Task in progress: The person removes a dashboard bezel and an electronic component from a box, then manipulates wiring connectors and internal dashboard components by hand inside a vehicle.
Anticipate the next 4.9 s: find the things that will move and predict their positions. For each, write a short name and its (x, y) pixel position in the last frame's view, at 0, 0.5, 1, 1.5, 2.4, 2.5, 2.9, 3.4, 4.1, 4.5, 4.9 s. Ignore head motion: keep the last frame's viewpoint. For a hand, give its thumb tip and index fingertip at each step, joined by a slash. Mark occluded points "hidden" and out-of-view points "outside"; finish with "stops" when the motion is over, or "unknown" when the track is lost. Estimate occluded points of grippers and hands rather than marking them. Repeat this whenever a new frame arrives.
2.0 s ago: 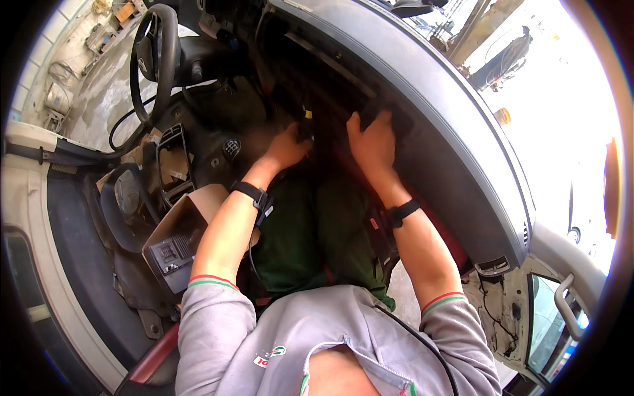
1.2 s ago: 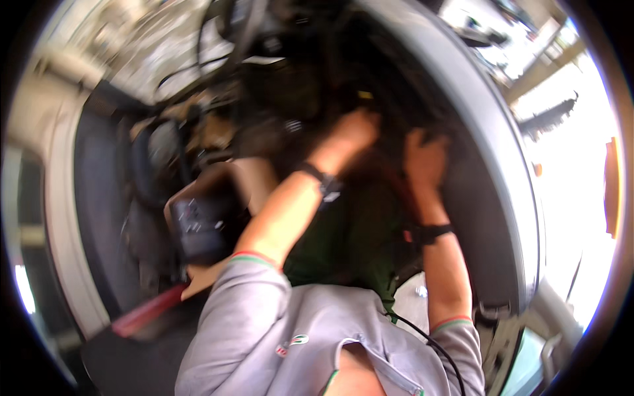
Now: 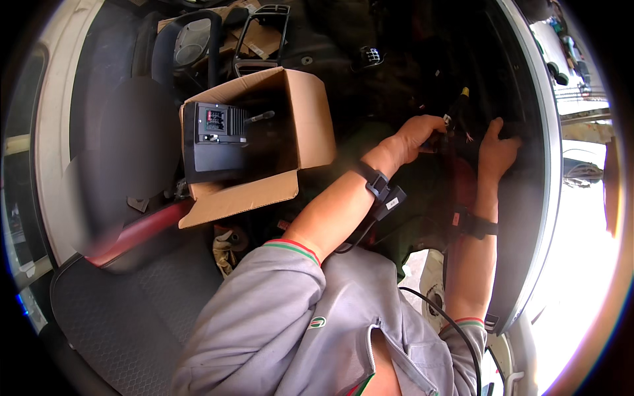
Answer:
gray and black dashboard bezel: (480, 74) (482, 79) (487, 83) (490, 80) (481, 100) (478, 103) (472, 94) (471, 86) (456, 92) (468, 89) (473, 89)
wiring harness with yellow tape: (456, 109) (451, 107) (446, 105) (448, 106) (458, 88) (459, 78) (459, 75) (458, 77) (459, 83) (462, 78) (464, 75)
left hand: (445, 128)/(451, 131) (434, 111)/(443, 120) (418, 109)/(430, 116) (429, 110)/(428, 106) (441, 103)/(437, 120) (436, 94)/(431, 112) (436, 91)/(427, 106) (436, 95)/(428, 108) (422, 93)/(420, 106) (425, 89)/(421, 99) (438, 89)/(423, 99)
right hand: (497, 116)/(508, 137) (497, 120)/(508, 142) (496, 120)/(508, 139) (494, 119)/(507, 136) (491, 144)/(498, 154) (491, 147)/(498, 154) (494, 151)/(494, 155) (493, 146)/(499, 149) (476, 153)/(479, 152) (486, 146)/(490, 145) (493, 144)/(492, 145)

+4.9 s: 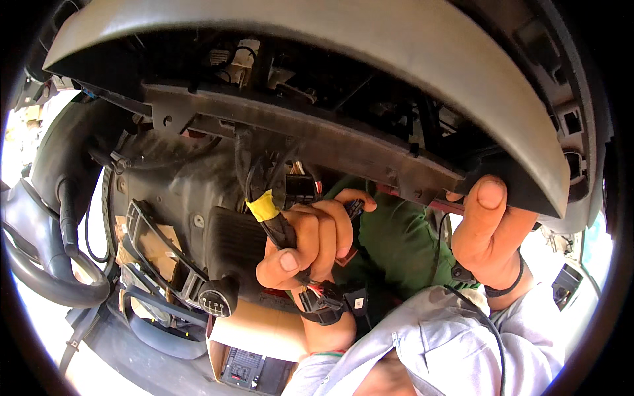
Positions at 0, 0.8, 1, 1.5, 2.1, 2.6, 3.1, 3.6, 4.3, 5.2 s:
gray and black dashboard bezel: (327, 89) (330, 81) (312, 95) (313, 162) (321, 377) (262, 367) outside (215, 372) (208, 370) (217, 335)
wiring harness with yellow tape: (279, 233) (299, 253) (295, 256) (267, 229) (297, 215) (321, 212) stops
left hand: (291, 266)/(299, 266) (282, 253)/(316, 233) (276, 250)/(317, 211) (225, 222)/(264, 180) (262, 213)/(288, 182) (265, 246)/(286, 200) outside/(223, 356) (253, 361)/(243, 338) (254, 375)/(294, 372) (312, 70)/(317, 35)
right hand: (468, 188)/(463, 167) (470, 181)/(509, 140) (476, 177)/(517, 138) (497, 142)/(545, 113) (532, 331)/(566, 289) (379, 331)/(390, 320) (233, 353)/(231, 339) (256, 345)/(240, 330) (254, 338)/(241, 323) (269, 312)/(261, 301)

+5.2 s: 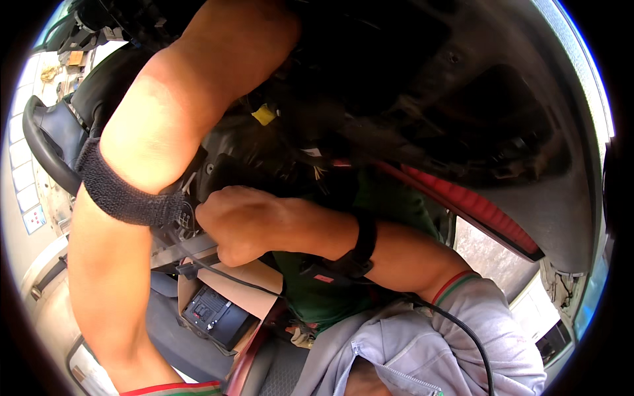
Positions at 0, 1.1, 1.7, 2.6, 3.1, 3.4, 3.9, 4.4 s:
gray and black dashboard bezel: (183, 249) (190, 244) (191, 245) (199, 243) hidden hidden hidden hidden
thin black cable with white connector: hidden hidden hidden (263, 13) (350, 58) (360, 57) (387, 58) hidden
left hand: (302, 38)/(312, 12) (307, 14)/outside (320, 24)/(317, 16) (246, 25)/(269, 16) (329, 42)/(345, 28) (335, 59)/(353, 59) (360, 78)/(365, 72) (353, 61)/(355, 59)
right hand: (235, 244)/(233, 234) (231, 243)/(226, 232) (218, 251)/(224, 230) (236, 236)/(230, 228) (222, 259)/(200, 231) (221, 257)/(202, 222) (249, 260)/(215, 222) (226, 264)/(197, 212)

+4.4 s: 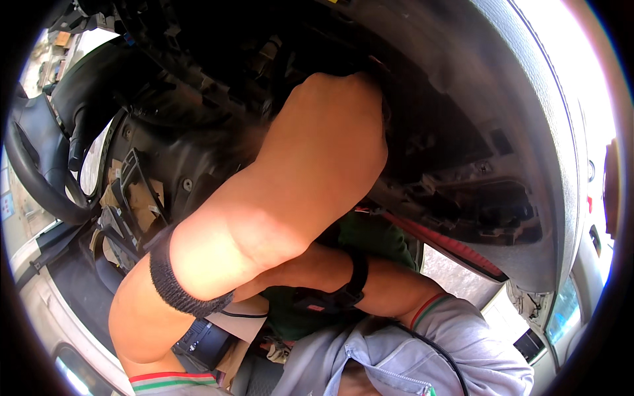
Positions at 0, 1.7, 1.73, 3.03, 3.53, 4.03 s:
thin black cable with white connector: hidden (309, 107) (311, 103) (316, 82) (313, 84) (313, 76)
left hand: (361, 113)/(361, 109) (330, 82)/(351, 67) (328, 79)/(349, 62) (320, 32)/(344, 22) (315, 40)/(336, 42) (311, 34)/(333, 27)
right hand: (229, 304)/(192, 249) (232, 297)/(193, 240) (230, 294)/(195, 241) (219, 299)/(182, 251) (243, 303)/(208, 259) (249, 306)/(213, 268)

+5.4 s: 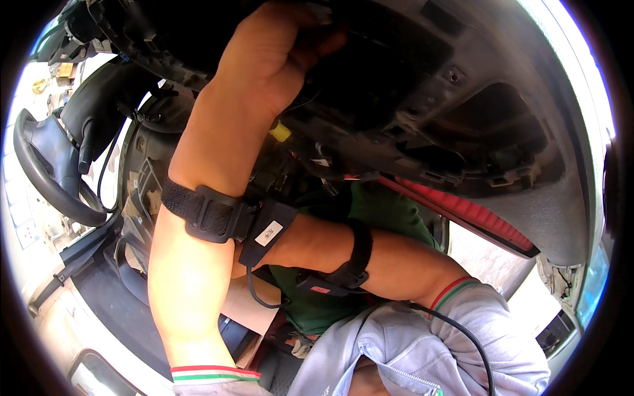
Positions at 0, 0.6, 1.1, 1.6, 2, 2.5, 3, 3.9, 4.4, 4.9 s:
thin black cable with white connector: (317, 16) (327, 15) (335, 23) (344, 23) (358, 21) hidden hidden hidden hidden hidden
left hand: (302, 17)/(312, 7) (323, 26)/(326, 13) (318, 25)/(328, 12) (342, 36)/(359, 18) (344, 10)/(356, 1) (341, 21)/(348, 17) (319, 19)/(321, 1) (334, 29)/(332, 29) (327, 44)/(313, 31) (314, 53)/(309, 48)
right hand: (229, 273)/(208, 239) (228, 270)/(209, 239) (232, 273)/(204, 238) (231, 271)/(208, 231) (231, 264)/(203, 216) (232, 272)/(206, 227) (234, 274)/(205, 235) (227, 268)/(196, 242) (239, 256)/(215, 242) (222, 249)/(203, 234)

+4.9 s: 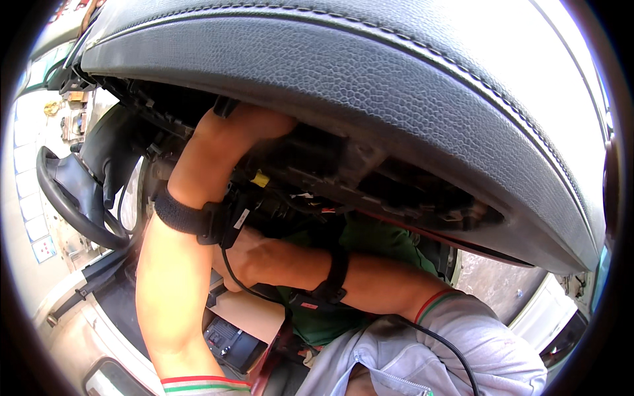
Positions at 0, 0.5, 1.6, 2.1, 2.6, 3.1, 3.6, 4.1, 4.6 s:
gray and black dashboard bezel: hidden hidden hidden hidden (300, 347) (295, 341) (318, 302) (317, 290) (317, 290)
wiring harness with yellow tape: (282, 193) (282, 193) (282, 193) (282, 193) (282, 193) (282, 193) (283, 203) (269, 144) (260, 136)
left hand: (294, 98)/(292, 91) (300, 91)/(295, 82) (306, 82)/(293, 71) (81, 269)/(115, 140) outside/(227, 375) (296, 350)/(323, 343) (294, 303)/(312, 317) (292, 289)/(309, 304) (293, 289)/(310, 304)
right hand: (232, 268)/(215, 255) (227, 262)/(209, 256) (223, 274)/(209, 264) (260, 273)/(255, 262) (352, 353)/(351, 346) (346, 362)/(345, 349) (311, 255)/(319, 218) (268, 179)/(284, 152) (245, 137)/(248, 148)

